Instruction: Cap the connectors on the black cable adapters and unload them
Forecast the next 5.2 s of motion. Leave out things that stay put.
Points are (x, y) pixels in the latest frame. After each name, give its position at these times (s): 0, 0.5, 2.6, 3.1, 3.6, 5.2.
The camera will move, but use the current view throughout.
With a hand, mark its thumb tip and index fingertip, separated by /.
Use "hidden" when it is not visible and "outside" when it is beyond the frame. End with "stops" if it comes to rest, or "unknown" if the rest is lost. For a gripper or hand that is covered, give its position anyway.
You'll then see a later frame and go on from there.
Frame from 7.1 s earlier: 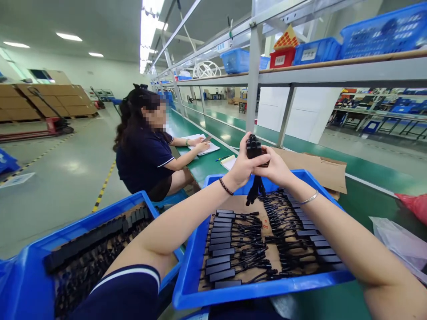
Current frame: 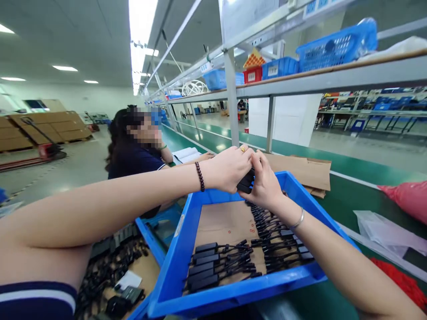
bundle of black cable adapters: (247, 180) (250, 174) (236, 174) (353, 299) outside hidden
bundle of black cable adapters: (213, 265) (213, 265) (213, 265) (213, 265) hidden (220, 258)
left hand: (243, 185)/(255, 164) (258, 187)/(254, 150) (245, 184)/(242, 155) unknown
right hand: (239, 189)/(252, 155) (243, 192)/(266, 155) (229, 201)/(241, 164) unknown

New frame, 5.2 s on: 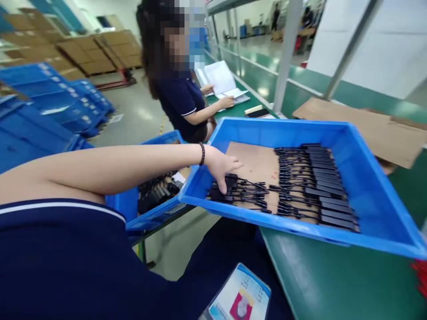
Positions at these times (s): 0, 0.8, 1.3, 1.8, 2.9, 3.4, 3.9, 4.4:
bundle of black cable adapters: (235, 191) (237, 193) (241, 144) (285, 118) (291, 109) (303, 106) hidden outside
left hand: (227, 195)/(245, 164) (217, 203)/(240, 174) (229, 158)/(267, 144) (266, 105)/(340, 118) (304, 113)/(334, 103) (287, 103)/(352, 107) outside outside

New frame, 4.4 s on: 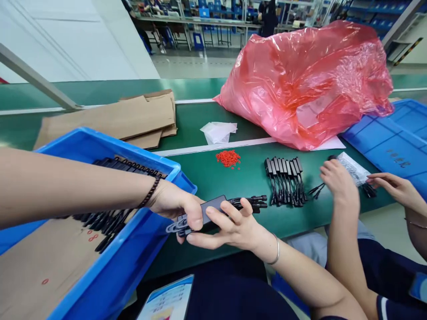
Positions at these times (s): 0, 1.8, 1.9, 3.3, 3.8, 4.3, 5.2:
bundle of black cable adapters: (215, 214) (250, 185) (250, 185) (250, 185) (250, 185) hidden hidden
pinch of small red caps: hidden hidden hidden (228, 153) (219, 139) outside (53, 175)
left hand: (199, 230)/(213, 228) outside outside (6, 246)/(15, 230) (24, 219)/(49, 214) (47, 215)/(57, 210) (58, 184)/(60, 182)
right hand: (201, 237)/(189, 239) (162, 169)/(140, 133) (103, 184)/(73, 160) (225, 147)/(227, 150) (217, 130)/(221, 132) outside (53, 177)/(46, 174)

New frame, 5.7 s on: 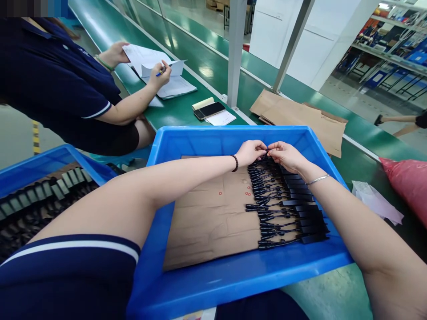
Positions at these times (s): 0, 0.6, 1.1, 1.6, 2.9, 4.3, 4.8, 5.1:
pinch of small red caps: (268, 151) (269, 154) (270, 152) (277, 150) (271, 149) hidden (271, 151) (271, 152)
left hand: (266, 152)/(267, 151) (266, 155)/(267, 157) (269, 152)/(270, 151) (252, 155)/(250, 159) (267, 151)/(270, 148) (270, 153)/(271, 152) (270, 153)/(270, 153) (268, 157)/(270, 156)
right hand: (268, 155)/(269, 148) (270, 157)/(270, 156) (269, 156)/(271, 156) (277, 148)/(276, 150) (271, 150)/(272, 149) (286, 99)/(289, 108) (274, 151)/(273, 153) (273, 155)/(273, 157)

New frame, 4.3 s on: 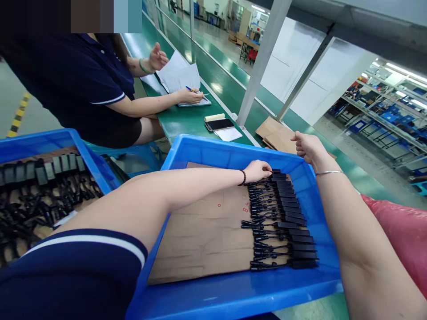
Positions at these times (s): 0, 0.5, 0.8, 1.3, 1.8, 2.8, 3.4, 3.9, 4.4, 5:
left hand: (272, 174)/(272, 174) (271, 174)/(271, 174) (269, 178)/(270, 177) (264, 174)/(267, 173) (248, 179)/(247, 179) (270, 174)/(270, 172) (271, 175)/(273, 174) (253, 173)/(257, 179) (251, 186)/(250, 186) (272, 172)/(271, 173)
right hand: (292, 132)/(293, 140) (275, 173)/(273, 174) (273, 177)/(273, 178) (278, 176)/(276, 173) (277, 173)/(275, 175) (272, 173)/(271, 173) (271, 179)/(274, 179) (277, 176)/(276, 174) (275, 170)/(274, 175) (276, 173)/(275, 171)

